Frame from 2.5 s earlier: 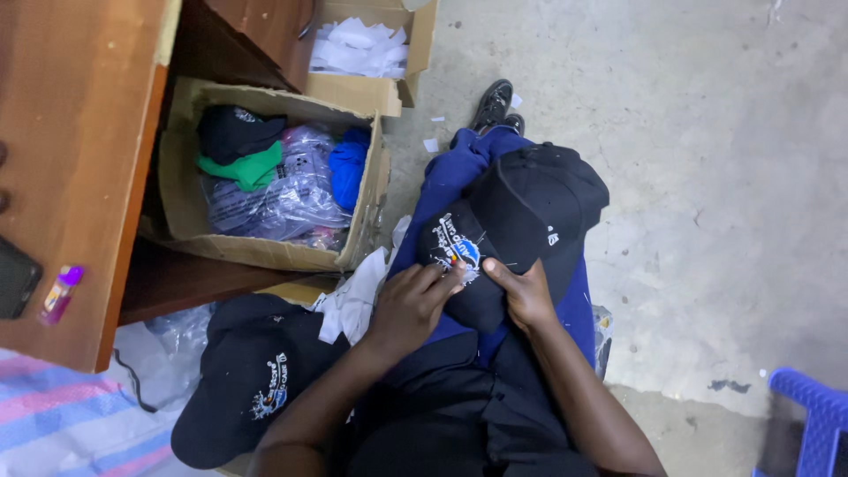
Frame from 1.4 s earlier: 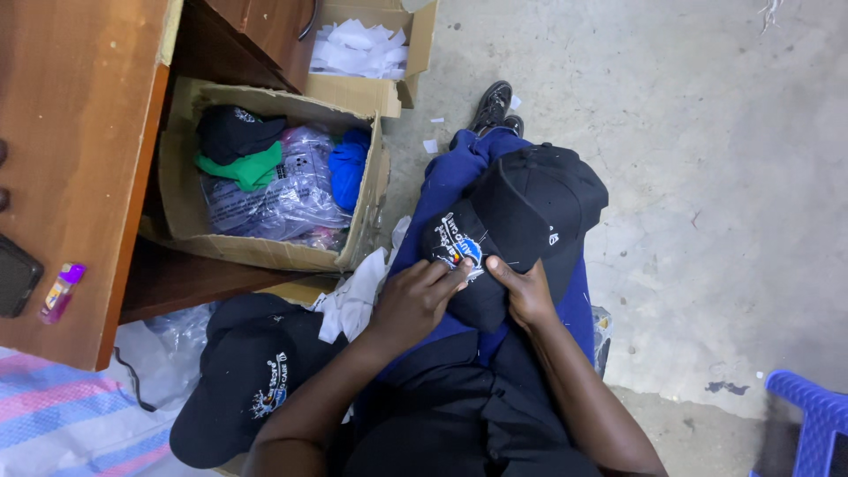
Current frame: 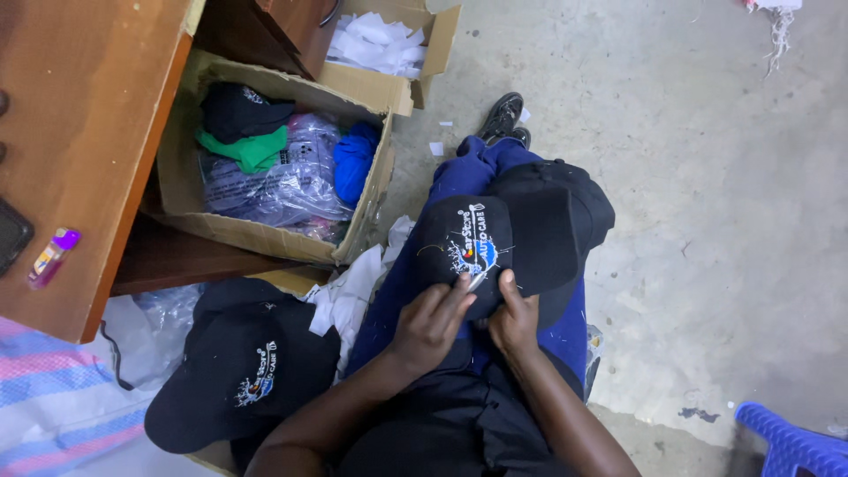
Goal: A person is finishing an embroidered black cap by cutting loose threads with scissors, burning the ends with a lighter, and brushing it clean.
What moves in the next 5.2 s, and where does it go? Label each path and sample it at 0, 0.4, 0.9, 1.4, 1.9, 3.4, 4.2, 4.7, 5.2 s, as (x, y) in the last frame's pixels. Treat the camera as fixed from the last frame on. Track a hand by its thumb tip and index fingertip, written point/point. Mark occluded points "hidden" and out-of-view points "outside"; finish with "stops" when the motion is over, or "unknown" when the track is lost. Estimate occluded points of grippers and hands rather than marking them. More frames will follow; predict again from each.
black embroidered cap: (493, 249) (503, 252) (503, 256) (501, 256) (501, 254) (514, 261) stops
pink thread snips: (470, 286) (450, 285) (450, 286) (455, 285) (447, 288) (458, 296) (455, 292) (455, 291) (442, 282)
left hand: (474, 305)/(474, 284) (455, 296)/(457, 272) (453, 306)/(456, 282) (457, 305)/(462, 283) (450, 306)/(448, 281) (460, 316)/(465, 291) (469, 317)/(469, 288) (460, 313)/(468, 289) (438, 297)/(465, 284)
right hand: (511, 277)/(523, 254) (520, 285)/(523, 258) (533, 283)/(499, 270) (534, 284)/(497, 271) (535, 283)/(503, 264) (527, 305)/(508, 276) (520, 306)/(497, 289) (521, 310)/(499, 279) (527, 299)/(504, 280)

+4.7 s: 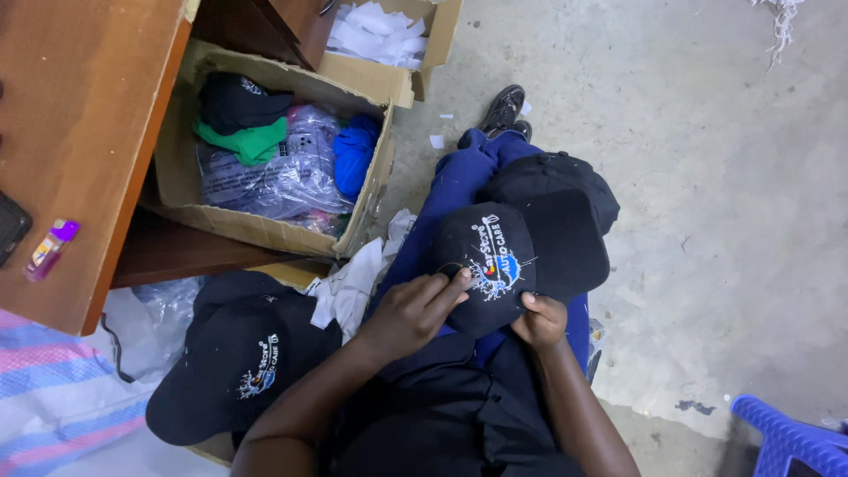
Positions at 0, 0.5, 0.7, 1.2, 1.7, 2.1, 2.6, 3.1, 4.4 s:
pink thread snips: (461, 284) (447, 275) (445, 275) (443, 272) (438, 265) (441, 265) (442, 266) stops
left hand: (466, 305)/(473, 281) (443, 290)/(471, 277) (448, 293)/(469, 276) (448, 290)/(467, 277) (449, 281)/(464, 277) (451, 284)/(467, 277) (448, 283)/(468, 279) (456, 288)/(470, 276) (455, 292)/(468, 277)

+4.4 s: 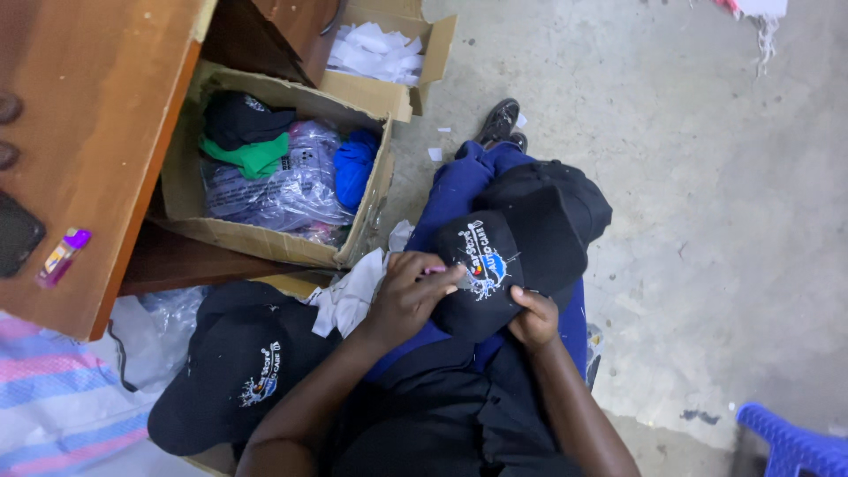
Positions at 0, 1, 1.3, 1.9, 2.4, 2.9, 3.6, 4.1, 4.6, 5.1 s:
black embroidered cap: (504, 260) (547, 243) (547, 230) (563, 241) (560, 240) (577, 234) (557, 233) (548, 226) (543, 231) (536, 234)
pink thread snips: (440, 273) (443, 245) (531, 265) (535, 289) (531, 287) (543, 278) (526, 276) (514, 285) (514, 281) (503, 280)
blue brush with white bristles: hidden (484, 310) (484, 310) (484, 310) (480, 305) (475, 299) (427, 298) (524, 251) (420, 174) (474, 212)
left hand: (452, 293)/(465, 277) (440, 255)/(445, 255) (523, 291)/(529, 247) (471, 299)/(478, 285) (495, 324)/(487, 299) (465, 337)/(462, 316) (412, 323)/(395, 300) (499, 285)/(507, 272) (427, 209)/(411, 195) (452, 242)/(444, 216)
right hand: (518, 298)/(504, 278) (545, 291)/(539, 278) (513, 293)/(522, 263) (540, 289)/(540, 263) (541, 285)/(534, 262) (553, 277)/(551, 263) (535, 272)/(547, 243) (510, 271)/(523, 267) (508, 267)/(515, 269) (498, 277)/(506, 271)

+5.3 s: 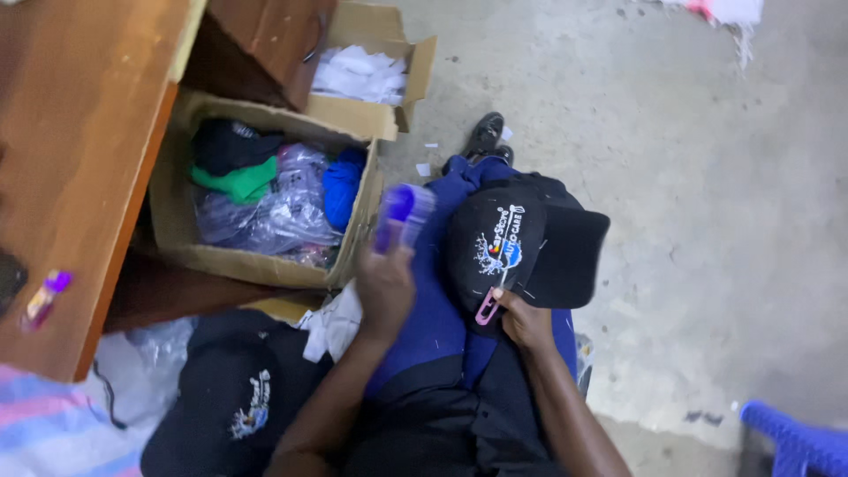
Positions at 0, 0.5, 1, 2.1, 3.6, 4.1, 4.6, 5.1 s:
pink thread snips: (493, 299) (495, 294) (495, 295) (461, 268) (458, 272) (460, 272) (461, 275) (469, 271)
blue brush with white bristles: (399, 220) (478, 386) (468, 332) stops
left hand: (416, 252)/(397, 239) (463, 389)/(475, 388) (484, 322)/(482, 319) (472, 292)/(482, 264) (470, 291)/(481, 265) (474, 292)/(482, 265) (468, 290)/(482, 271) (473, 286)/(486, 268)
right hand: (489, 291)/(503, 279) (500, 290)/(513, 255) (501, 294)/(506, 276) (514, 307)/(515, 292) (509, 298)/(519, 272) stops

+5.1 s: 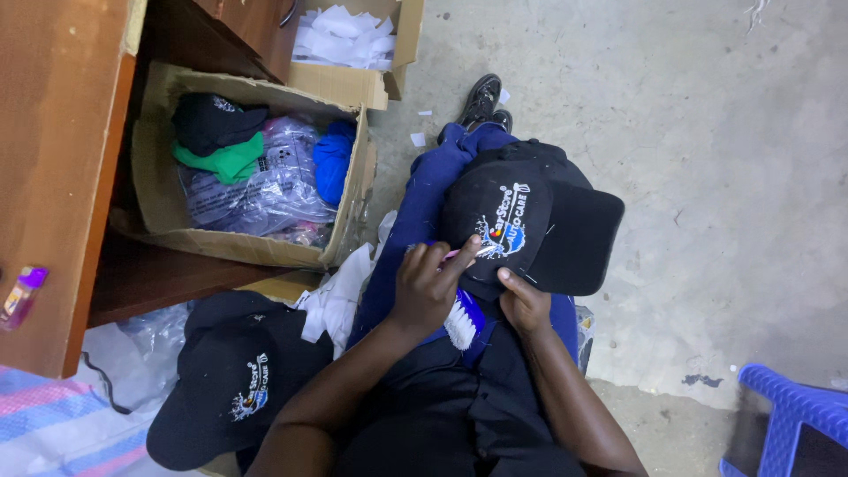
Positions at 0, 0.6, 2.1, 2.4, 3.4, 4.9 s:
black embroidered cap: (526, 231) (528, 233) (527, 241) (527, 242) (523, 240) (499, 251)
pink thread snips: (464, 252) (454, 248) (449, 263) (449, 262) (448, 265) (433, 270)
left hand: (469, 267)/(482, 248) (462, 264)/(470, 241) (456, 283)/(473, 256) (454, 284)/(471, 257) (453, 279)/(466, 258) (451, 293)/(452, 272)
right hand: (506, 281)/(518, 252) (529, 285)/(529, 262) (523, 298)/(510, 255) (523, 298)/(512, 255) (517, 299)/(508, 253) (522, 278)/(508, 256)

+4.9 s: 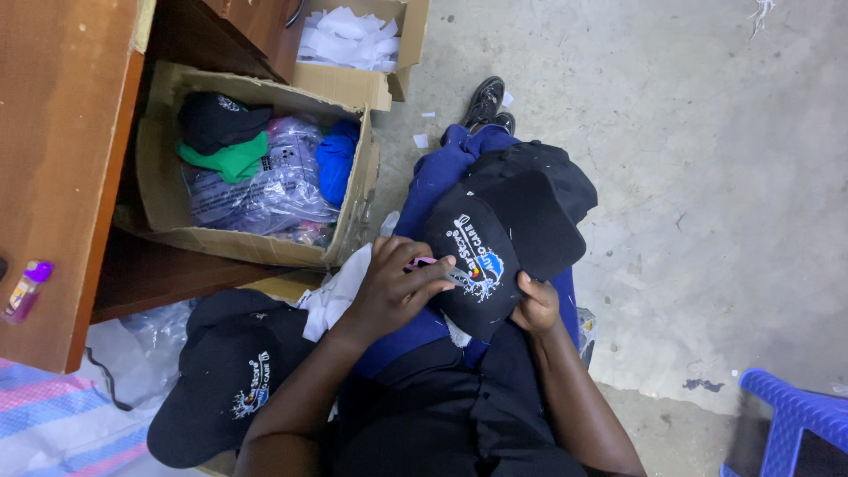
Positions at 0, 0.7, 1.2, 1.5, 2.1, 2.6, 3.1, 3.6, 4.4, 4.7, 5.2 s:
right hand: (523, 279)/(510, 257) (516, 284)/(502, 259) (520, 280)/(509, 256) (519, 281)/(506, 256) (519, 298)/(511, 264) (499, 292)/(494, 255) (495, 297)/(491, 260) (497, 297)/(493, 260) (492, 305)/(488, 272) (497, 311)/(494, 263) (497, 319)/(495, 265)

